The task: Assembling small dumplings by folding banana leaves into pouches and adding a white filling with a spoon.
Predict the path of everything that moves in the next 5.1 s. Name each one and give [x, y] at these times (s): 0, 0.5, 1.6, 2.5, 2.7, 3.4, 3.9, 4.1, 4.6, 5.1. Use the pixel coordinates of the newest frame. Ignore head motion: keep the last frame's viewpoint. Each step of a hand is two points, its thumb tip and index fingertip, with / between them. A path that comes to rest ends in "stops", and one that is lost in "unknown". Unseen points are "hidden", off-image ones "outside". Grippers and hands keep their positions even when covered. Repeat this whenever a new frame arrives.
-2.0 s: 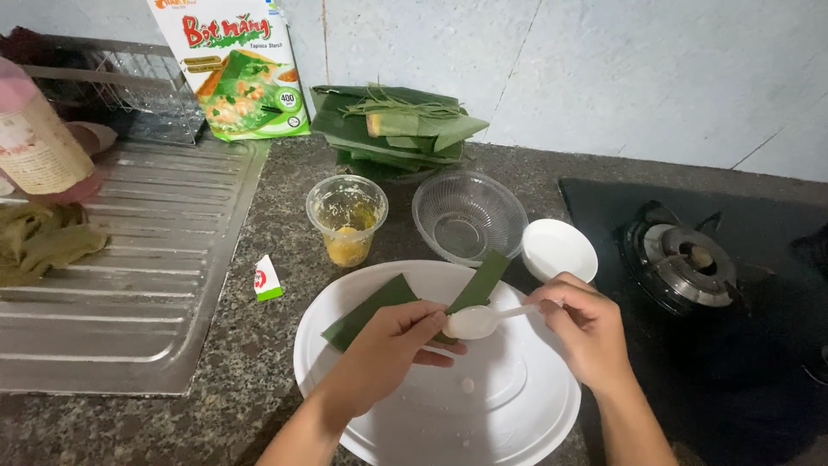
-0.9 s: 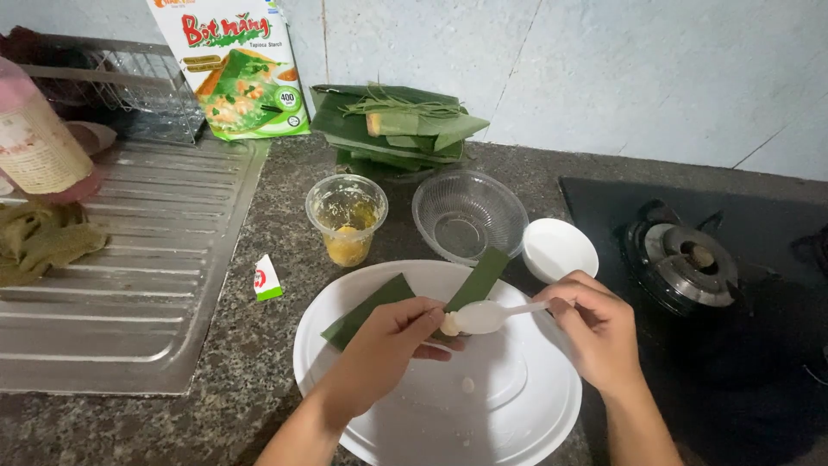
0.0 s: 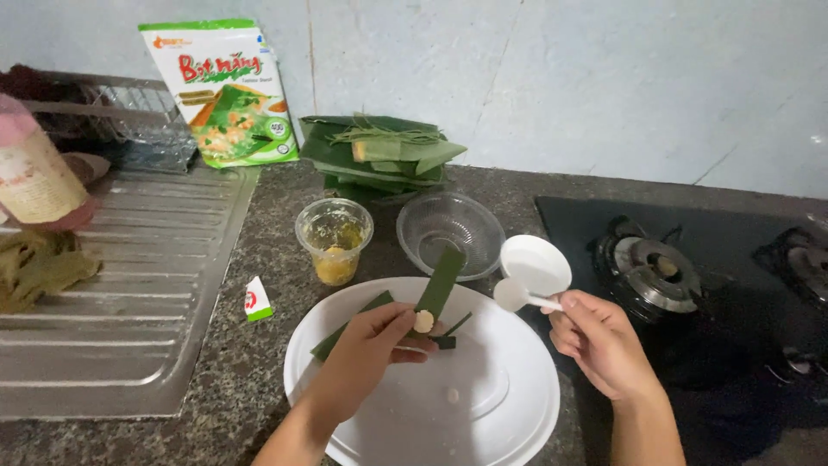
white plastic spoon: [530, 299] [555, 401] [560, 290] stops
banana leaf strip with filling: [437, 293] [434, 295] [419, 281] [430, 286] [436, 291] [447, 299] [452, 303] [456, 307] [461, 310] [481, 330]
left hand: [410, 314]/[437, 319] [409, 313]/[435, 315] [396, 305]/[423, 306] [414, 311]/[437, 311] [419, 319]/[440, 318] [428, 329]/[447, 328] [432, 330]/[449, 332] [436, 333]/[451, 340] [437, 337]/[453, 338] [459, 353]/[454, 365]
right hand: [567, 299]/[546, 319] [605, 425]/[588, 413] [594, 318]/[585, 275] [429, 360]/[445, 348] [427, 363]/[439, 342] [437, 347]/[445, 338] [436, 357]/[452, 299] [440, 356]/[452, 300] [444, 357]/[451, 312] [465, 393]/[470, 330]

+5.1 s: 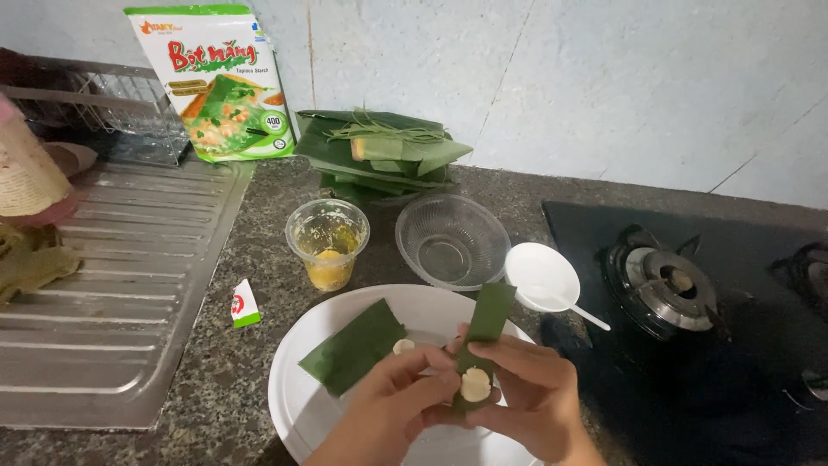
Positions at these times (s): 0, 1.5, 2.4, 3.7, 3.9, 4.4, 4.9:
banana leaf strip with filling: [483, 349] [474, 345] [487, 343] [484, 325] [474, 329] [467, 342] [467, 343]
left hand: [458, 374]/[452, 386] [455, 375]/[442, 383] [461, 385]/[488, 376] [458, 387]/[460, 378] [456, 385]/[462, 373] [449, 378]/[461, 374] [441, 376]/[445, 374]
right hand: [462, 419]/[471, 349] [454, 434]/[470, 355] [462, 411]/[482, 359] [491, 335]/[506, 278] [480, 342]/[468, 325] [477, 351]/[463, 349] [476, 355]/[465, 361]

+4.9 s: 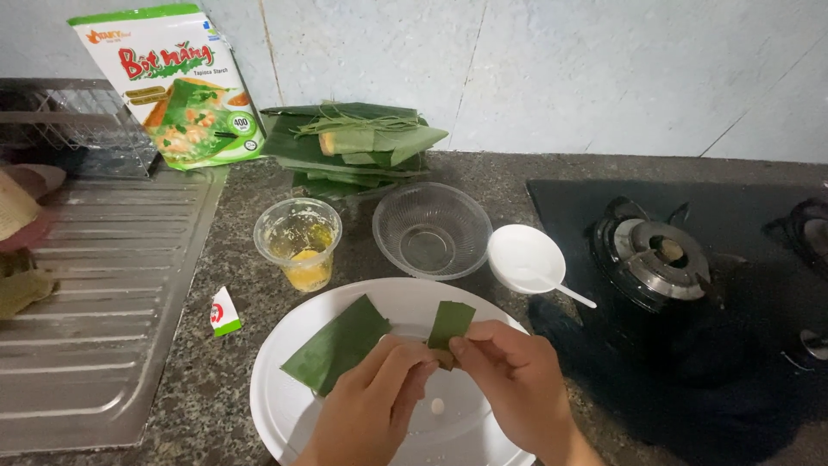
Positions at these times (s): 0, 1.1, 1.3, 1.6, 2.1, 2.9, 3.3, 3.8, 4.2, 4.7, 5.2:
banana leaf strip with filling: [448, 334] [455, 335] [456, 337] [454, 337] [450, 336] [445, 338] [443, 343] [452, 359] [448, 342] [449, 342] [455, 339]
left hand: [422, 369]/[427, 368] [423, 368]/[429, 364] [430, 373]/[435, 365] [432, 376]/[434, 366] [434, 375]/[432, 368] [431, 375]/[426, 373] [434, 376]/[428, 373] [444, 387]/[418, 372] [444, 380]/[426, 361] stops
right hand: [457, 346]/[447, 352] [460, 346]/[451, 346] [466, 343]/[462, 351] [463, 348]/[462, 356] [458, 351]/[447, 354] [458, 354]/[446, 356] [457, 356]/[442, 349] [465, 365]/[459, 378] [458, 358]/[452, 366] [456, 355]/[445, 359] [464, 349]/[455, 355]

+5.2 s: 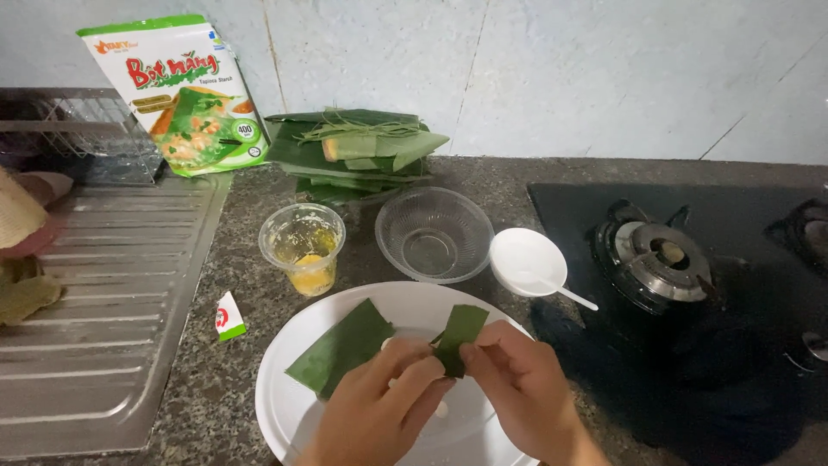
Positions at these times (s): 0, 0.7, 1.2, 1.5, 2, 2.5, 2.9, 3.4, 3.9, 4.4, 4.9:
banana leaf strip with filling: [457, 340] [459, 330] [451, 326] [452, 324] [445, 326] [440, 328] [433, 329] [428, 341] [416, 333] [422, 342] [424, 338]
left hand: [444, 381]/[437, 369] [441, 370]/[445, 359] [432, 360]/[442, 359] [438, 362]/[447, 355] [441, 371]/[446, 358] [439, 368]/[444, 363] [428, 361]/[431, 357] [424, 358]/[431, 362] [417, 349]/[414, 368] [424, 358]/[415, 373] [426, 354]/[420, 377]
right hand: [466, 351]/[457, 356] [469, 338]/[448, 335] [458, 337]/[444, 342] [459, 334]/[445, 341] [457, 339]/[442, 342] [454, 345]/[442, 353] [447, 349]/[438, 356] [438, 354]/[429, 342] [431, 369]/[423, 353] [440, 372]/[432, 357] [438, 366]/[432, 358]

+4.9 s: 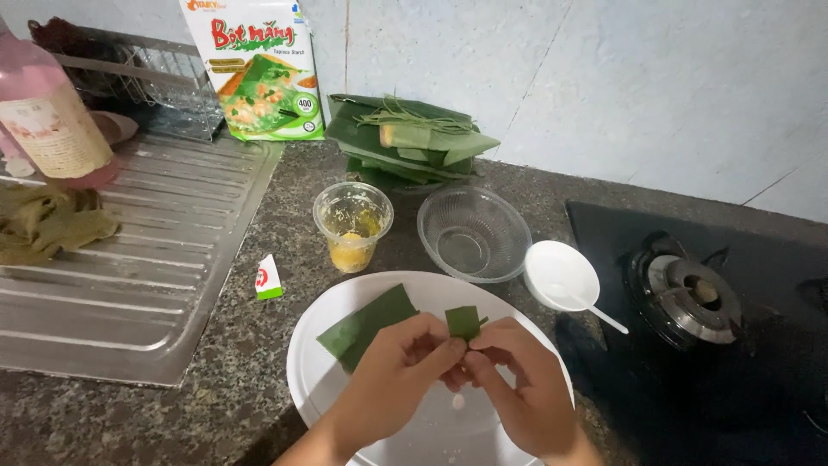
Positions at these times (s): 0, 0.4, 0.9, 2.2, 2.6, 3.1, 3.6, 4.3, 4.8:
banana leaf strip with filling: [462, 328] [453, 331] [453, 327] [466, 335] [463, 331] [458, 336] [467, 342] [474, 347] [478, 351]
left hand: [462, 343]/[453, 363] [455, 344]/[432, 360] [451, 339]/[475, 325] [461, 338]/[472, 368] [459, 337]/[471, 363] [455, 346]/[471, 358] [471, 353]/[475, 373] [465, 346]/[471, 378] [467, 354]/[460, 389]
right hand: [472, 355]/[466, 347] [464, 366]/[462, 353] [465, 363]/[461, 348] [471, 353]/[464, 349] [466, 369]/[465, 348] [464, 364]/[463, 353] [475, 358]/[471, 343] [475, 357]/[480, 331] [477, 365]/[466, 340]

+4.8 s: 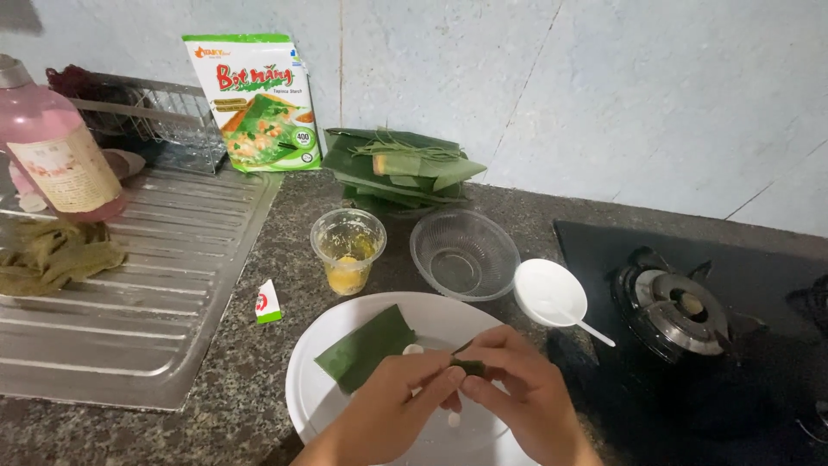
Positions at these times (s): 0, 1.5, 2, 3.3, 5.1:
banana leaf strip with filling: [467, 368] [477, 374] [474, 380] [412, 361] hidden
left hand: [457, 370]/[451, 404] [462, 373]/[472, 380] [470, 382]/[476, 393] [441, 345]/[436, 385] unknown
right hand: [467, 381]/[456, 357] [466, 378]/[456, 369] [465, 388]/[458, 380] [463, 227]/[446, 221] [383, 110]/[391, 122]

